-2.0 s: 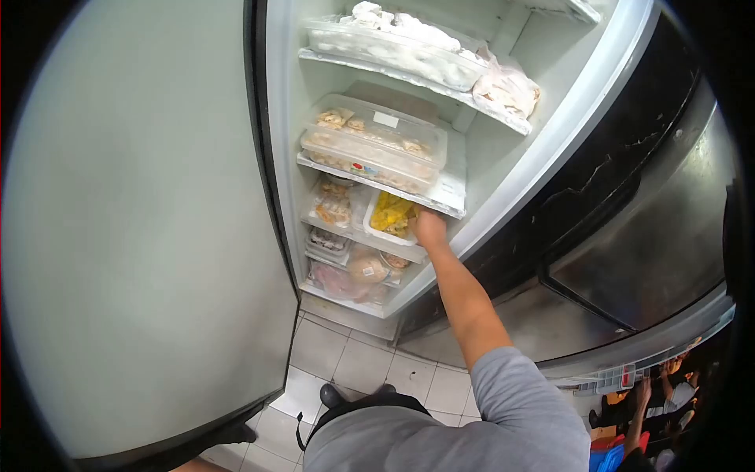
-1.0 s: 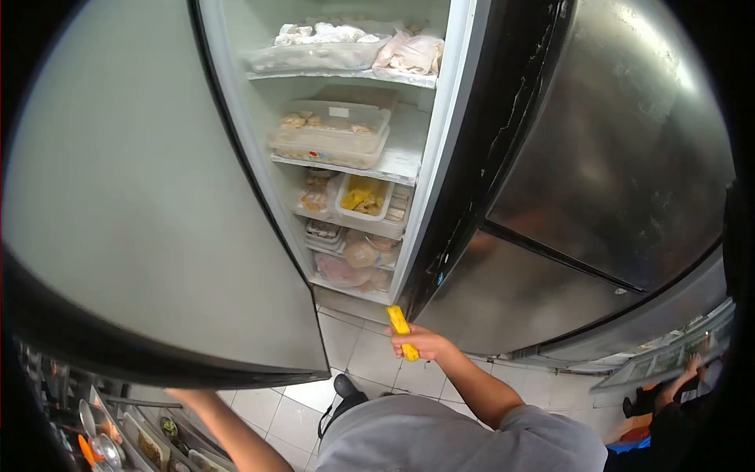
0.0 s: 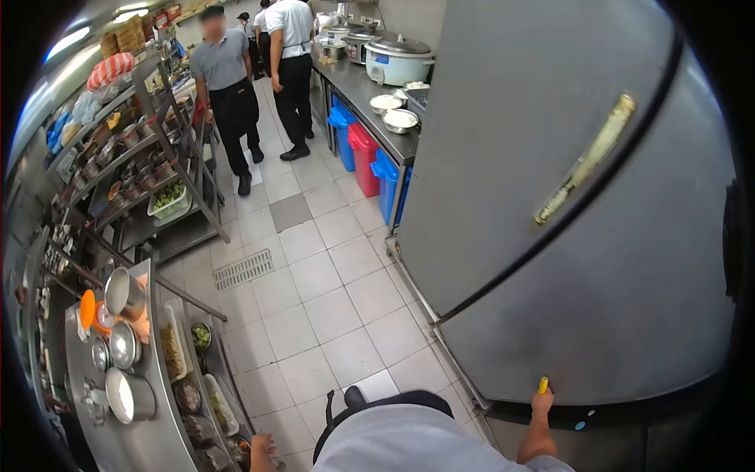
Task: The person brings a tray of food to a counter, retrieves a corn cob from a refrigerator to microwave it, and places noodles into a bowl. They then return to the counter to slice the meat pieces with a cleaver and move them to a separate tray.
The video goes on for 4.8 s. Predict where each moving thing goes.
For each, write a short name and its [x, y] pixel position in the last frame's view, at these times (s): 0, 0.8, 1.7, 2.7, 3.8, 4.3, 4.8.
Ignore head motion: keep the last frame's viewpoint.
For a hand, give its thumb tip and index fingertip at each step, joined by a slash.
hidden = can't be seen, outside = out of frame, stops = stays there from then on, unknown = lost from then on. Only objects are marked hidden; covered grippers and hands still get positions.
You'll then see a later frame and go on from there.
yellow corn cob: [543, 387] [371, 167] [336, 68] [313, 46] outside outside outside
left hand: [272, 428]/[273, 431] [317, 198]/[315, 203] [314, 93]/[314, 96] [274, 92]/[273, 96] [294, 16]/[296, 16] [296, 13]/[298, 12] [298, 4]/[301, 1]
right hand: [536, 389]/[542, 386] [359, 167]/[364, 168] [332, 63]/[333, 67] [311, 42]/[311, 45] outside outside outside

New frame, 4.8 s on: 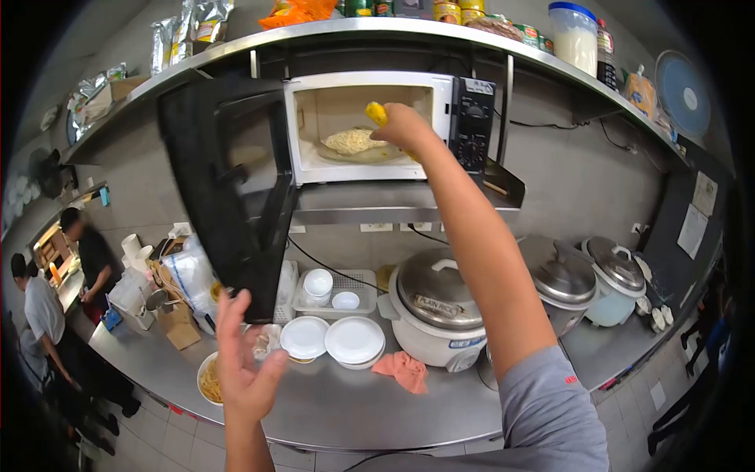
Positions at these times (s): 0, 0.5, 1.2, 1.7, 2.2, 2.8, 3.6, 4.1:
yellow corn cob: [379, 114] [360, 115] [326, 230] [349, 143] hidden hidden hidden hidden
black microwave door: [230, 189] [215, 190] [215, 190] [215, 190] [366, 145] [361, 130] [361, 130] hidden
clear plastic noodle bag: [352, 142] [350, 133] [317, 380] [328, 408] [328, 408] [328, 408] [315, 411] [230, 463]
portion of yellow noodles: [352, 142] [350, 133] [319, 381] [328, 409] [328, 409] [328, 409] [316, 411] [231, 459]
left hand: [276, 351]/[236, 294] [261, 358]/[242, 334] [311, 366]/[316, 359] [269, 358]/[252, 345] [418, 254]/[412, 212] [373, 290]/[375, 272] outside outside
right hand: [372, 136]/[382, 117] [357, 133]/[366, 119] [335, 245]/[331, 214] [360, 143]/[357, 134] [474, 141]/[480, 149] [471, 144]/[462, 164] [309, 436]/[302, 400] [213, 459]/[211, 458]

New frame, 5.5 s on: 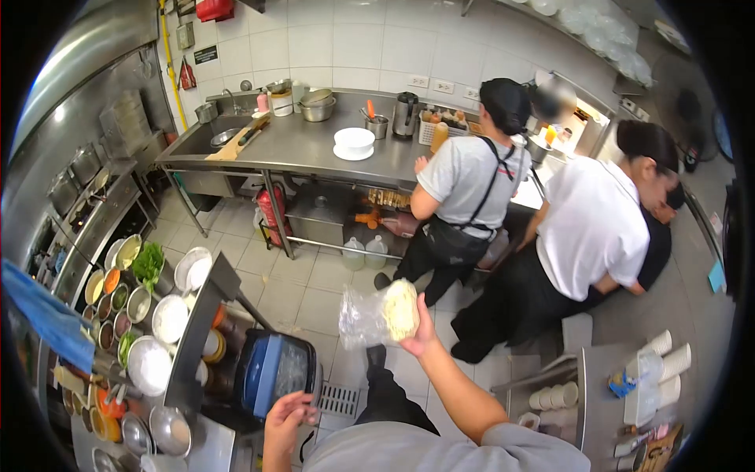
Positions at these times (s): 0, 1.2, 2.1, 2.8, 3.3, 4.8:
clear plastic noodle bag: [383, 313] [366, 125] [311, 197] [288, 376] hidden hidden
portion of yellow noodles: [400, 309] [351, 140] [351, 140] [351, 140] hidden hidden
left hand: [305, 409]/[305, 392] [284, 286]/[277, 287] [361, 402]/[357, 406] [465, 460]/[462, 463] outside unknown
right hand: [422, 290]/[392, 287] [352, 113]/[353, 107] [293, 194]/[287, 190] [284, 361]/[279, 357] [287, 443]/[291, 434] unknown

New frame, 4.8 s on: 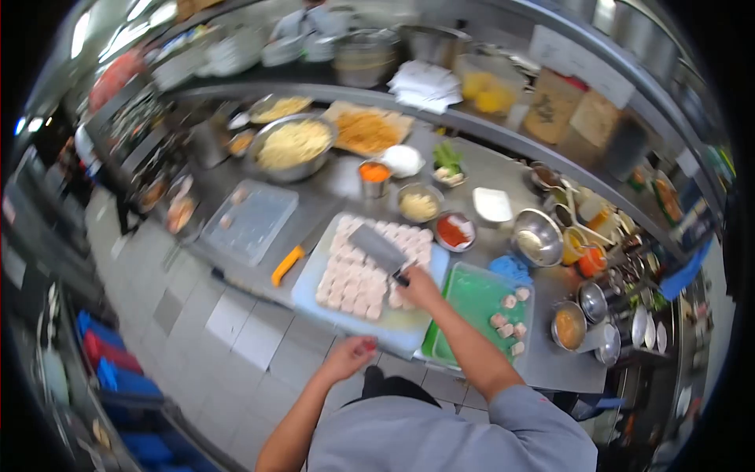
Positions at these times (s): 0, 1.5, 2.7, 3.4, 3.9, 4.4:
black-handled cleaver: [379, 249] [437, 300] [385, 229] [373, 267] [415, 288] [445, 284]
small pink meat chunk: hidden hidden hidden [337, 258] [340, 261] [412, 299]
left hand: [369, 351]/[371, 335] [404, 304]/[417, 263] [320, 273]/[318, 260] [337, 276]/[334, 246] [342, 267]/[340, 253] [402, 303]/[407, 290]
right hand: [400, 286]/[404, 275] [417, 322]/[420, 319] [379, 274]/[398, 278] [377, 305]/[394, 307] [405, 326]/[410, 334] [425, 318]/[434, 314]

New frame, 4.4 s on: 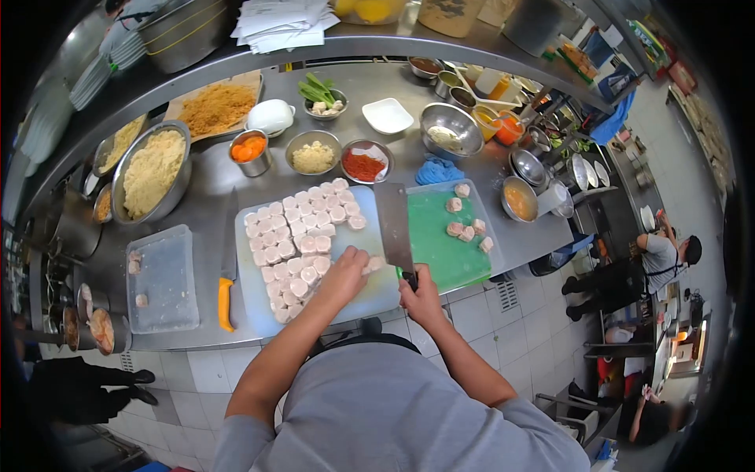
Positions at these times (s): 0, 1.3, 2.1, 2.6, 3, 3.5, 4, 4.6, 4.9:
black-handled cleaver: [395, 230] [454, 220] [431, 220] [404, 226] [372, 238] [366, 241] [433, 220] [470, 220] [413, 229]
small pink meat chunk: [373, 264] [395, 238] hidden hidden hidden hidden hidden hidden hidden
small pink meat chunk: [314, 244] [314, 244] [316, 243] [379, 256] [369, 264] [369, 263] [388, 250] hidden hidden
left hand: [365, 274]/[361, 259] [391, 248]/[393, 225] [310, 249]/[308, 229] [372, 263]/[370, 250] [367, 272]/[366, 259] [366, 272]/[363, 259] [393, 258]/[387, 238] [384, 257]/[377, 230] [328, 277]/[315, 257]
right hand: [399, 277]/[405, 267] [445, 266]/[451, 249] [434, 266]/[436, 249] [408, 272]/[411, 253] [388, 281]/[391, 261] [384, 283]/[386, 262] [431, 265]/[436, 248] [460, 263]/[464, 250] [424, 271]/[424, 256]

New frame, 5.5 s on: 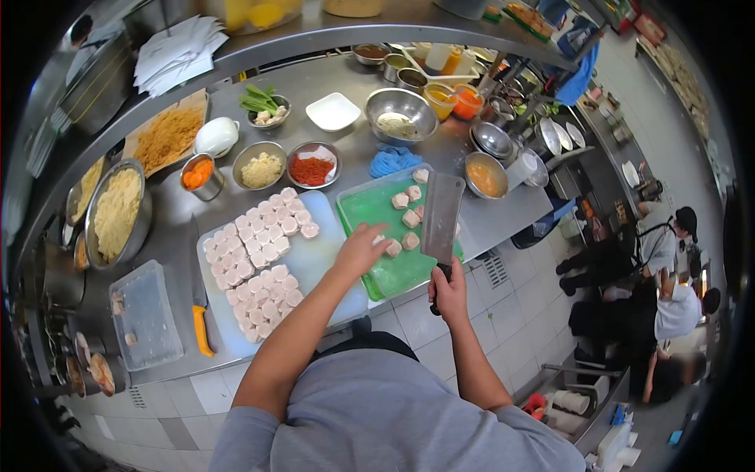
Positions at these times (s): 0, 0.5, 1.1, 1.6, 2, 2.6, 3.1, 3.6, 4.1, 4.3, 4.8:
black-handled cleaver: [441, 219] [353, 247] [319, 250] [312, 255] [317, 252] [335, 251] [432, 221] [411, 232] [311, 282] [303, 277] [276, 295]
slab of stuck-together pink meat pieces: [264, 302] [264, 302] [264, 302] [264, 302] [264, 302] [264, 302] [264, 302] [269, 303] [275, 303] [279, 304] [268, 310]
small pink meat chunk: [382, 242] [328, 272] [326, 275] [326, 279] [327, 278] [328, 273] [381, 235] [397, 236] stops
left hand: [387, 244]/[380, 227] [327, 283]/[320, 263] [321, 286]/[312, 275] [318, 290]/[312, 278] [319, 289]/[312, 281] [319, 289]/[312, 272] [368, 240]/[363, 219] [256, 290]/[240, 274] [262, 318]/[239, 305] [265, 321]/[249, 305] [249, 332]/[238, 313]
right hand: [434, 266]/[438, 249] [368, 293]/[371, 272] [340, 296]/[340, 272] [335, 299]/[336, 276] [339, 296]/[339, 274] [350, 300]/[352, 279] [424, 272]/[428, 254] [419, 281]/[422, 262] [344, 325]/[338, 300] [336, 325]/[328, 298] [309, 353]/[288, 324]

